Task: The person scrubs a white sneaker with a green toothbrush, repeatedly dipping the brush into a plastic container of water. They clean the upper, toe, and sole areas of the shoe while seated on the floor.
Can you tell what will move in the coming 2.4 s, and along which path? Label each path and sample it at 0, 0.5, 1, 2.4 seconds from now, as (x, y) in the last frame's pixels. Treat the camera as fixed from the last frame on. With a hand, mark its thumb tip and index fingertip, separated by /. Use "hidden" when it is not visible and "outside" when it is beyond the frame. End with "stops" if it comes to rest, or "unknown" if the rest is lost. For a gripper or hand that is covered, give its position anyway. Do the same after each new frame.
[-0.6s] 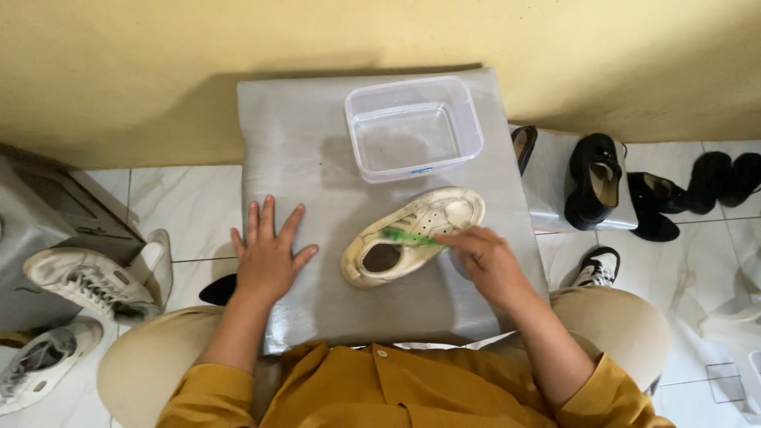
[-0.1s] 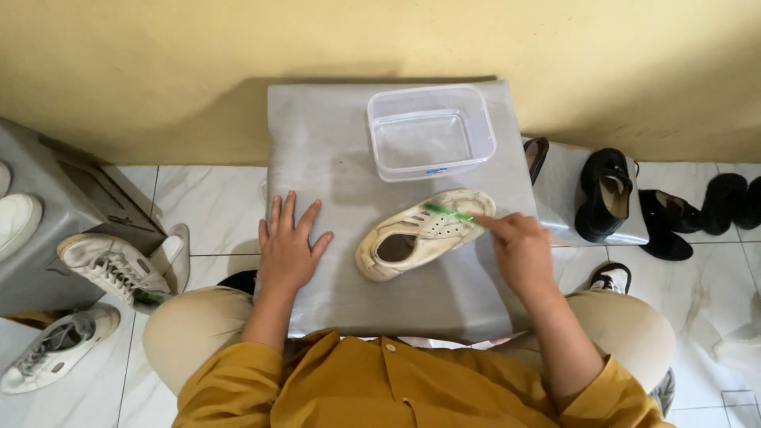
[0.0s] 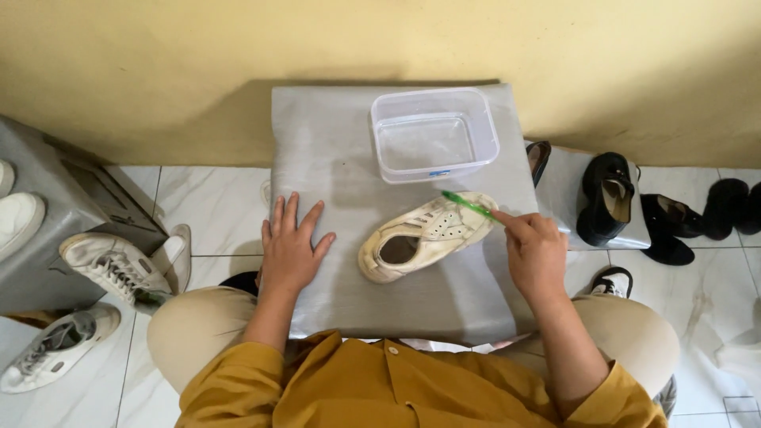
green toothbrush: (471, 204) (472, 212) (447, 238) (487, 231)
right hand: (508, 232)/(491, 220) (508, 242)/(491, 228) (483, 269)/(469, 252) (490, 268)/(487, 246)

